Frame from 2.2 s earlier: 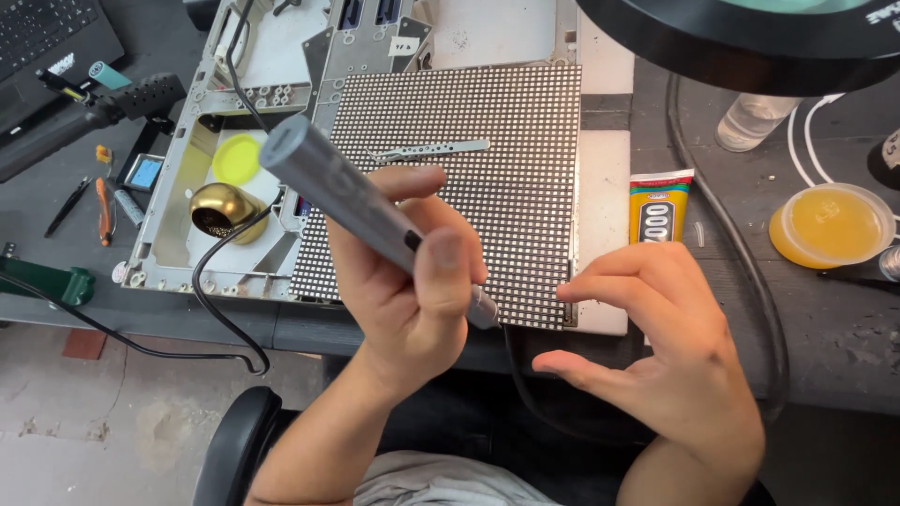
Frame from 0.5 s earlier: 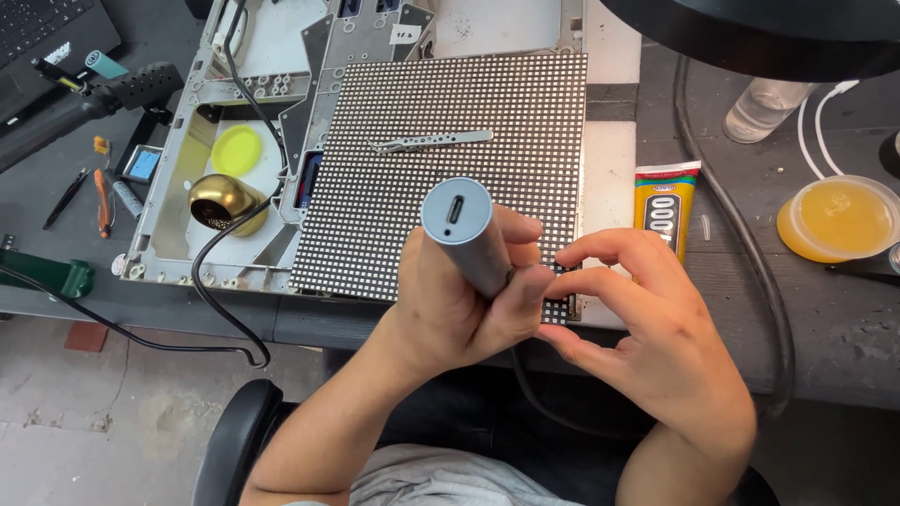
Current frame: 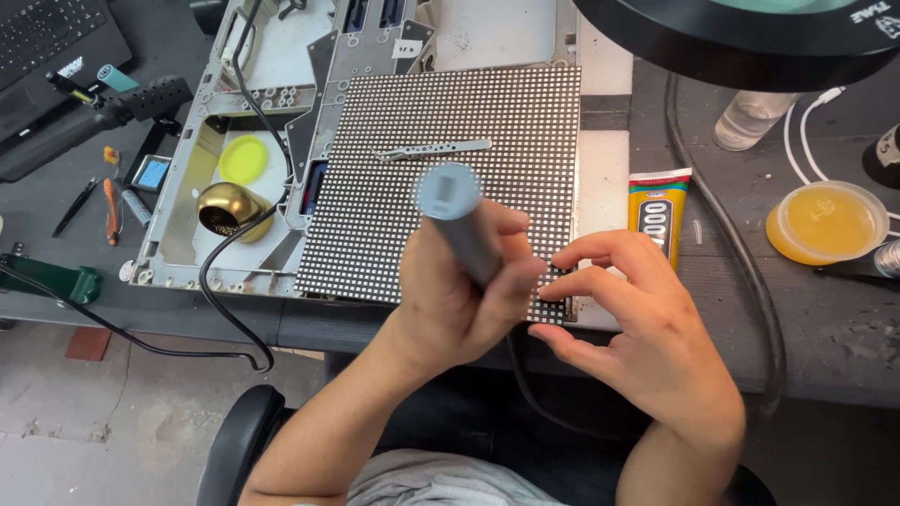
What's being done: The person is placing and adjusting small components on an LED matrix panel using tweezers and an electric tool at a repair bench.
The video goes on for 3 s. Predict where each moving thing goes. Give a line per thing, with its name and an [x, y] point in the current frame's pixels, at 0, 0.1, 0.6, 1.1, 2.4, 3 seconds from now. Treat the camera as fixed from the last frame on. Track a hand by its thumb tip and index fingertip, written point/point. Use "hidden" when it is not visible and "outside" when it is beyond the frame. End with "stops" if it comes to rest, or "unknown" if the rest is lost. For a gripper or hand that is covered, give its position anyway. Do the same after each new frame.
gray electric screwdriver: [475, 243] [422, 226] [459, 179] [473, 184] [451, 185] [508, 188]
left hand: [530, 265]/[516, 223] [485, 243]/[481, 211] [509, 194]/[490, 162] [519, 197]/[502, 165] [505, 200]/[491, 167] [544, 200]/[532, 194]

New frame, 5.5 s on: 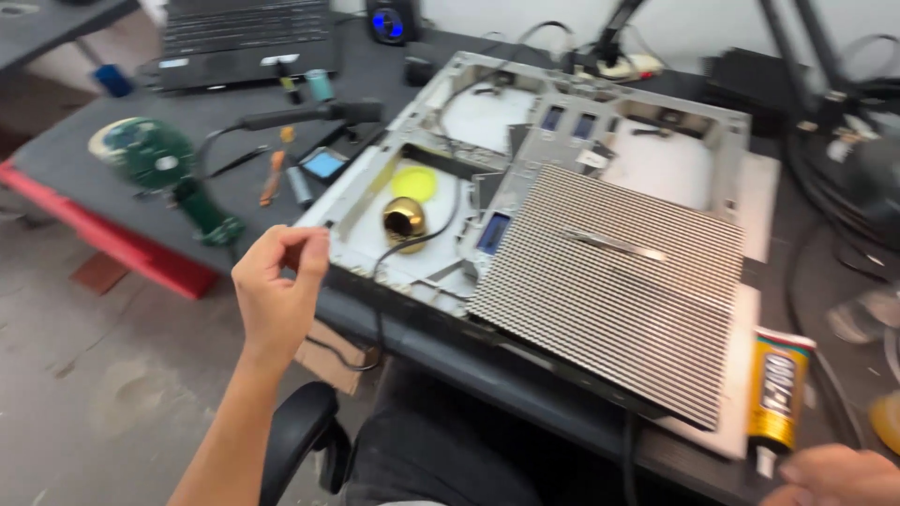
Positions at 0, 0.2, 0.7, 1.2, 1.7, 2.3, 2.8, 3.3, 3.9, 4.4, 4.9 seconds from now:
gray electric screwdriver: hidden outside outside outside [861, 437] [656, 381] [590, 202] [635, 241] [635, 236] [622, 245] [623, 255]
silver perforated tweezers: [613, 245] [613, 245] [617, 244] [623, 245] [568, 206] [647, 212] stops
left hand: [319, 240]/[325, 246] [479, 264]/[485, 253] [610, 242]/[606, 239] [652, 256]/[641, 244] [559, 224]/[564, 203] [729, 410]/[718, 392] [622, 230]/[614, 228] [680, 266]/[654, 280] [679, 263]/[651, 277] [660, 268]/[640, 275] [661, 275]/[640, 283]
right hand: [767, 501]/[800, 483] outside outside/[887, 445] outside/[874, 430] [856, 489]/[770, 450] [656, 483]/[634, 438] [760, 424]/[751, 411] [743, 386]/[732, 398] stops

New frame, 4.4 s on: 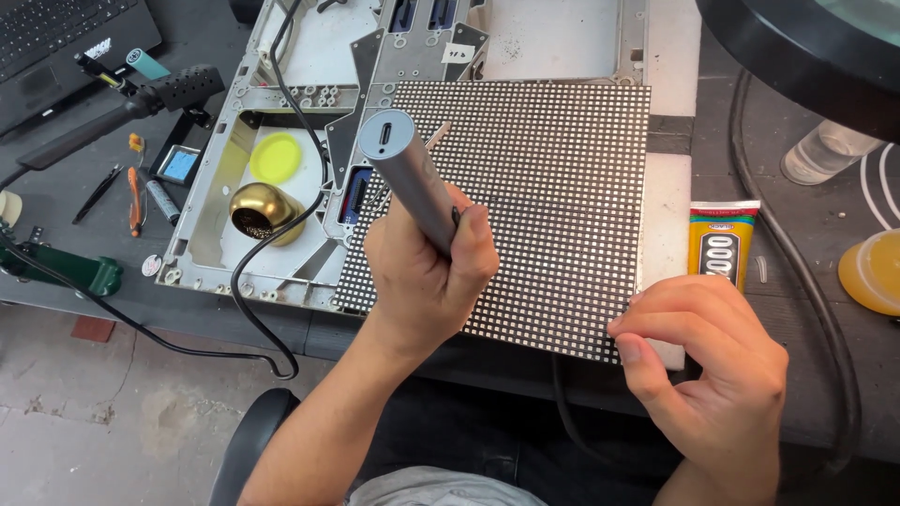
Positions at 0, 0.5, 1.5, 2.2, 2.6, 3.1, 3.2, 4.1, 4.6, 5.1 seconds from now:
gray electric screwdriver: [423, 194] [431, 206] [341, 218] [489, 360] [485, 389] [476, 392] [411, 365] [433, 138] [436, 134] [443, 143]
left hand: [476, 211]/[468, 221] [481, 219]/[471, 232] [402, 222]/[422, 220] [512, 395]/[530, 359] [513, 425]/[519, 375] [497, 423]/[510, 378] [432, 388]/[450, 323] [481, 159]/[467, 144] [481, 160]/[470, 146] [487, 168]/[478, 157]
right hand: [626, 320]/[619, 339] [624, 320]/[618, 338] [627, 321]/[621, 339] [611, 446]/[595, 368] [590, 440]/[596, 381] [583, 442]/[595, 373] [593, 433]/[615, 338] [635, 333]/[633, 352] stops

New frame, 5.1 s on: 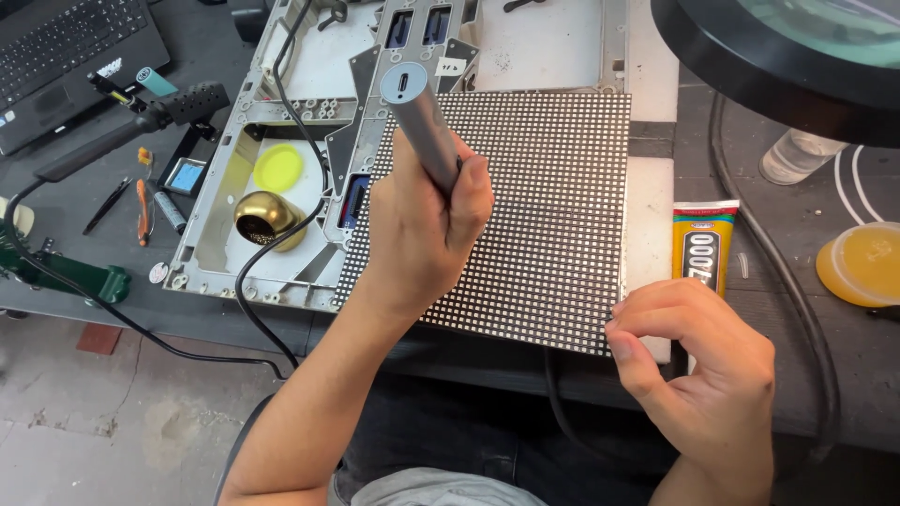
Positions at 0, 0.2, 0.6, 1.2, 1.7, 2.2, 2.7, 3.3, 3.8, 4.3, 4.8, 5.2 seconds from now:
gray electric screwdriver: [433, 145] [437, 146] [440, 144] [477, 133] [453, 81] [440, 87] [438, 87] [437, 89] [460, 127] [533, 190] [527, 188] [526, 185]
left hand: [474, 167]/[466, 159] [476, 169]/[468, 160] [481, 166]/[467, 158] [524, 164]/[507, 153] [493, 102]/[479, 107] [483, 104]/[471, 105] [481, 103]/[468, 106] [478, 103]/[465, 107] [515, 144]/[516, 150] [596, 223]/[582, 212] stops
right hand: [617, 323]/[616, 346] [617, 323]/[616, 346] [613, 327]/[613, 343] [564, 360]/[584, 337] [568, 363]/[584, 333] [570, 363]/[583, 333] [568, 361]/[582, 331] [569, 363]/[583, 333] [578, 325]/[588, 295] [585, 312]/[592, 318] stops

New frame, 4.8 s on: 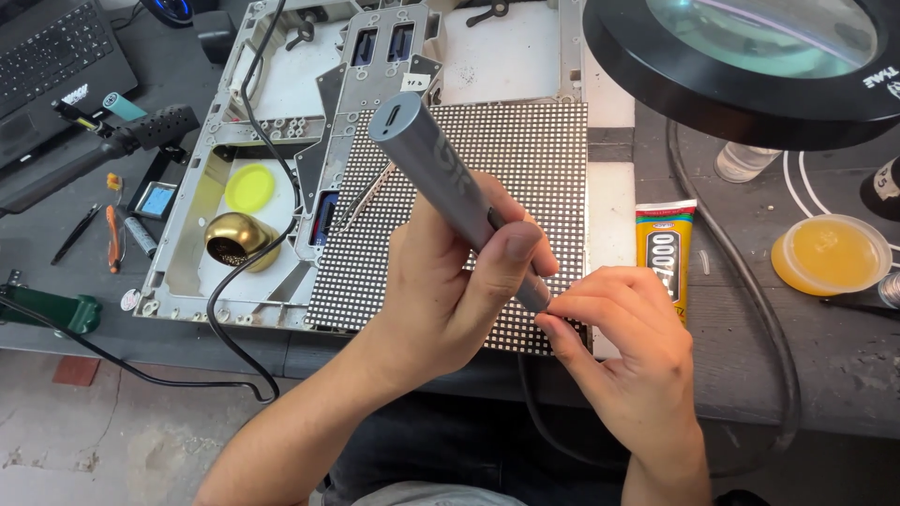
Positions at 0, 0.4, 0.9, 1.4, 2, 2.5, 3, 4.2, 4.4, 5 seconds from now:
gray electric screwdriver: [464, 204] [462, 201] [466, 205] [412, 164] [404, 99] [408, 102] [411, 105] [415, 102] [415, 100] [425, 110]
left hand: [523, 231]/[517, 224] [526, 229]/[519, 225] [527, 231]/[523, 228] [480, 183]/[493, 189] [442, 119]/[426, 123] [444, 119]/[427, 129] [447, 125]/[424, 134] [452, 126]/[424, 136] [454, 126]/[428, 137] [471, 112]/[472, 123]
right hand: [542, 315]/[550, 322] [542, 315]/[550, 321] [540, 315]/[552, 322] [529, 331]/[552, 295] [536, 330]/[550, 318] [537, 332]/[549, 315] [537, 333]/[548, 317] [534, 341]/[545, 320] [535, 341]/[545, 323] [540, 355]/[551, 332]

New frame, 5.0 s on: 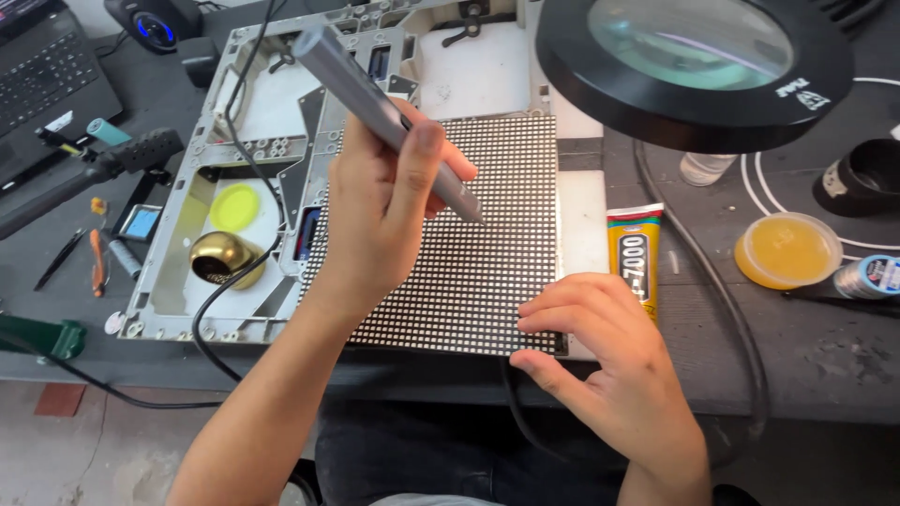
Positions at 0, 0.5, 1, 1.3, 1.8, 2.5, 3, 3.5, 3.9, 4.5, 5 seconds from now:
gray electric screwdriver: [391, 126] [490, 105] [482, 10] [539, 7] [542, 55] [566, 97] [566, 99] [566, 108] stops
black magnifying lamp: [693, 53] [693, 53] [706, 43] outside [779, 16] stops
left hand: [431, 127]/[437, 137] [536, 120]/[527, 134] [526, 18]/[529, 38] [586, 24]/[610, 15] [580, 66]/[584, 100] [603, 117]/[584, 127] [601, 123]/[580, 129] [602, 130]/[583, 134] [599, 133]/[582, 134] [597, 138]/[578, 135] [601, 141]/[576, 138]
right hand: [513, 354]/[523, 331] [535, 329]/[550, 275] [545, 326]/[561, 271] [544, 326]/[556, 277] stops

